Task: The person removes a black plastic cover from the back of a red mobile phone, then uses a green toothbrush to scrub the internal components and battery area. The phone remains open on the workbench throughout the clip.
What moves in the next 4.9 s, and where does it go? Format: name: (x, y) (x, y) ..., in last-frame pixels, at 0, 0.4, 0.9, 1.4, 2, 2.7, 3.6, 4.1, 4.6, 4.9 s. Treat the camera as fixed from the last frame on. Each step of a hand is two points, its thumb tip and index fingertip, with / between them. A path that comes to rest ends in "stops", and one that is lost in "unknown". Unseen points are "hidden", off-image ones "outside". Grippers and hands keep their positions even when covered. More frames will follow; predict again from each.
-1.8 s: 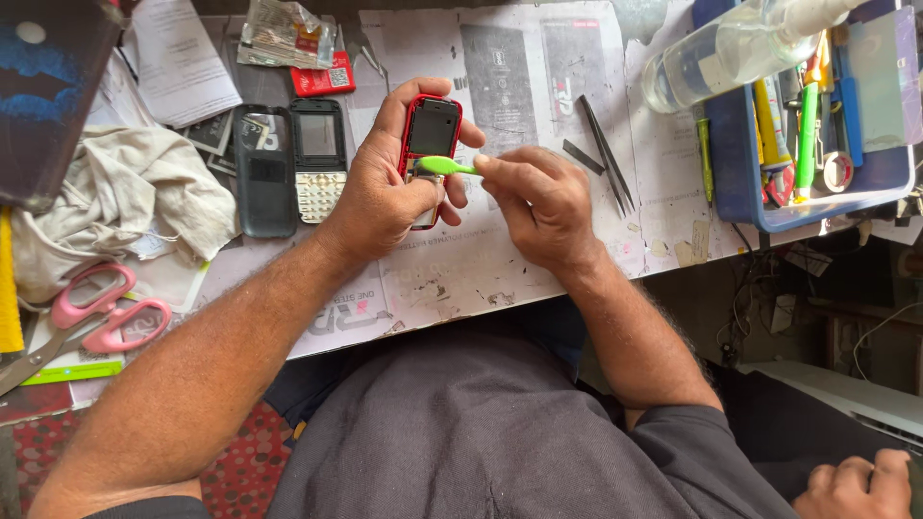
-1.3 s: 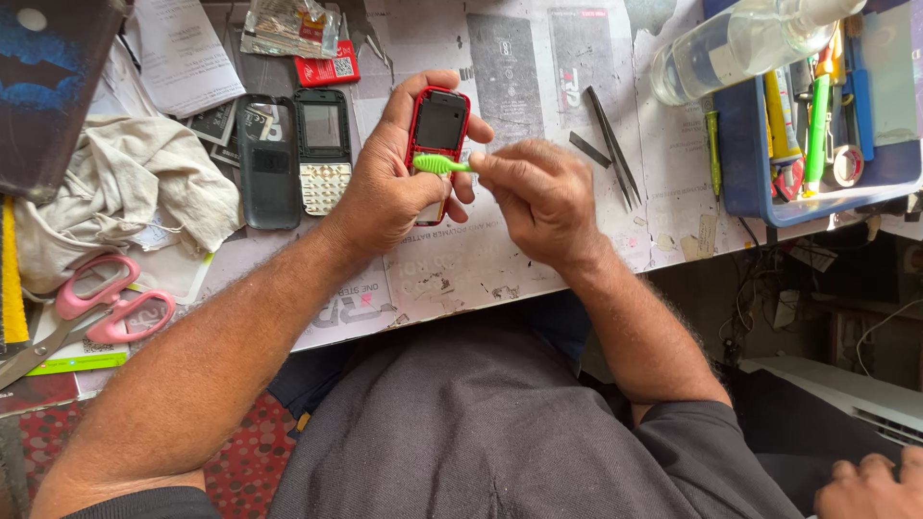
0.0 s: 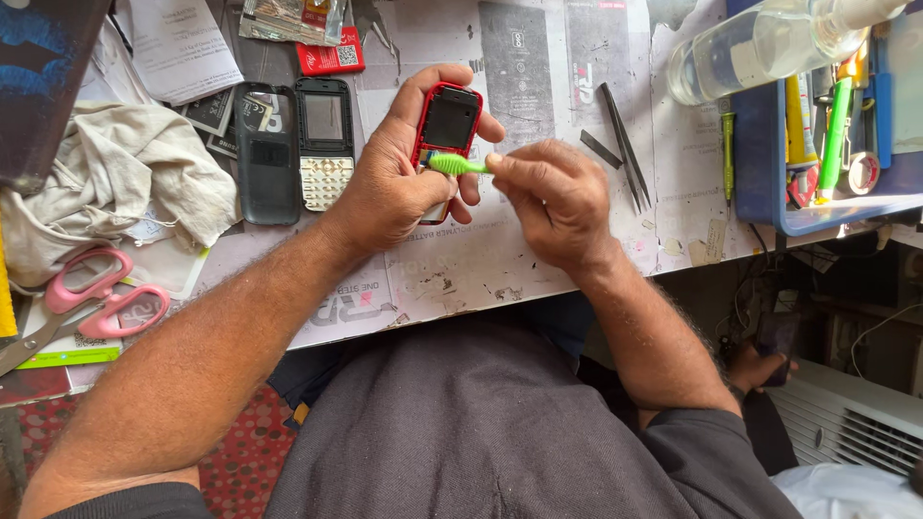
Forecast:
green toothbrush: (459, 166) (474, 165) (463, 168) (454, 165) (479, 104) (451, 130) (482, 158) (521, 149) (472, 159) (504, 141)
right hand: (496, 177)/(494, 162) (508, 177)/(504, 161) (501, 171)/(499, 155) (496, 176)/(492, 158) (512, 134)/(505, 116) (501, 136)/(491, 120) (537, 155)/(527, 147) (552, 172)/(551, 155) (517, 177)/(509, 156) (537, 164)/(537, 147)

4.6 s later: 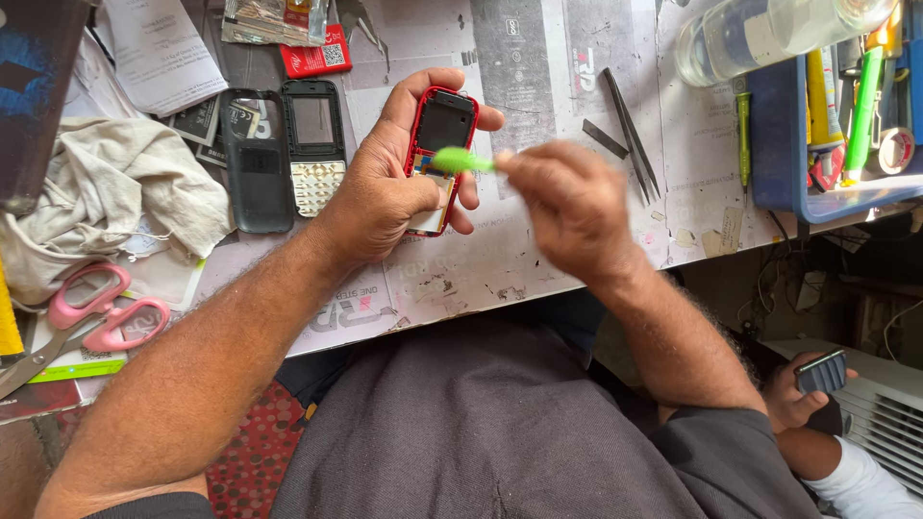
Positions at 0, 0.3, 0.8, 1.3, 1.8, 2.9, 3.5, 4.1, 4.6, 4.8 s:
green toothbrush: (463, 160) (496, 140) (510, 138) (464, 165) (441, 167) (452, 174) (448, 169) (464, 161) (458, 166) (471, 162)
right hand: (511, 177)/(501, 157) (532, 164)/(531, 146) (542, 163)/(544, 140) (507, 180)/(501, 160) (495, 187)/(486, 168) (500, 186)/(490, 168) (499, 189)/(490, 172) (505, 181)/(497, 163) (502, 185)/(493, 168) (507, 187)/(500, 169)

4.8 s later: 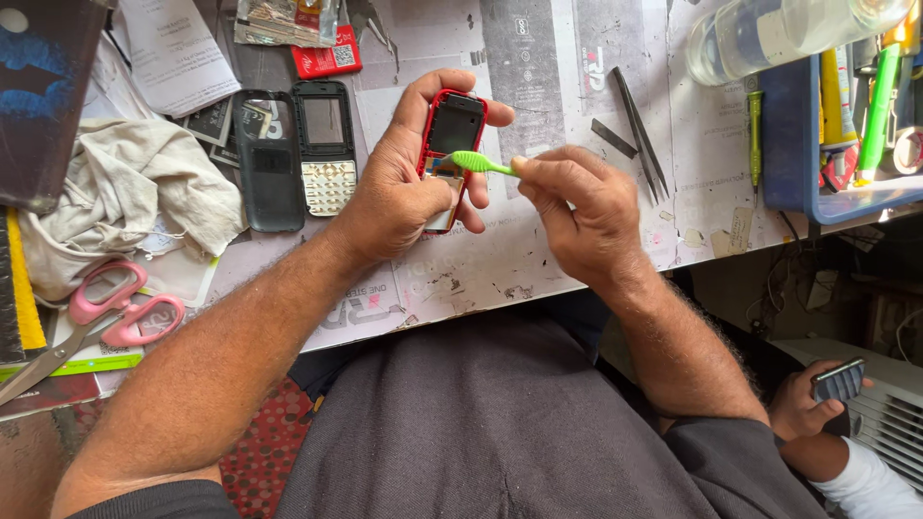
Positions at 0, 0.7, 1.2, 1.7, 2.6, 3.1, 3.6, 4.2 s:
red mobile phone: (447, 154) (440, 152) (440, 155) (440, 152) (430, 147) (434, 151) (448, 163) (445, 162)
green toothbrush: (480, 163) (558, 157) (556, 152) (559, 173) (611, 187) stops
left hand: (450, 195)/(470, 77) (421, 131)/(456, 62) (363, 112)/(461, 69) (365, 105)/(461, 68) (350, 103)/(449, 62) (363, 109)/(455, 72) (390, 125)/(475, 89) (404, 108)/(471, 111)
right hand: (515, 187)/(509, 170) (584, 171)/(591, 161) (581, 170)/(586, 163) (560, 187)/(573, 159) (462, 242)/(486, 209) (463, 241)/(487, 214) (450, 265)/(488, 158) (451, 246)/(493, 161)

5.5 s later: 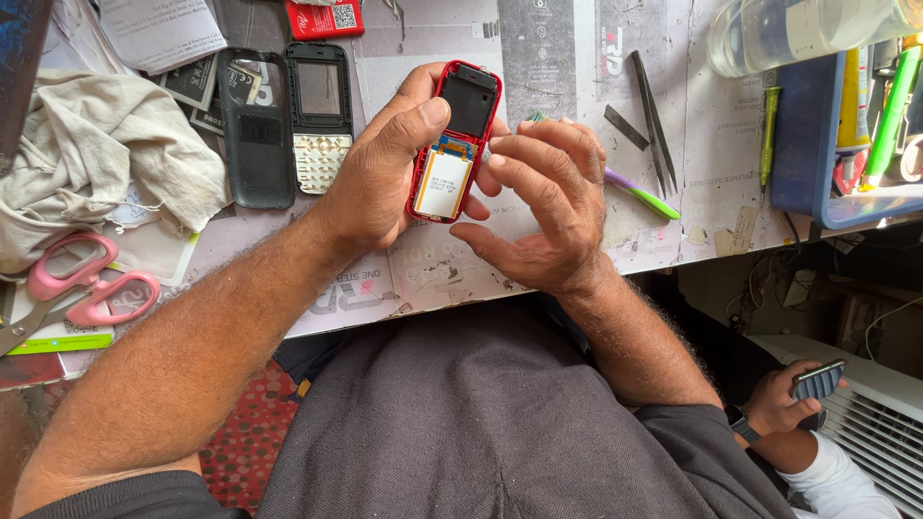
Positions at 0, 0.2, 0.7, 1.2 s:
left hand: (432, 103)/(478, 79) (428, 103)/(476, 79) (432, 103)/(487, 105) (430, 103)/(471, 103)

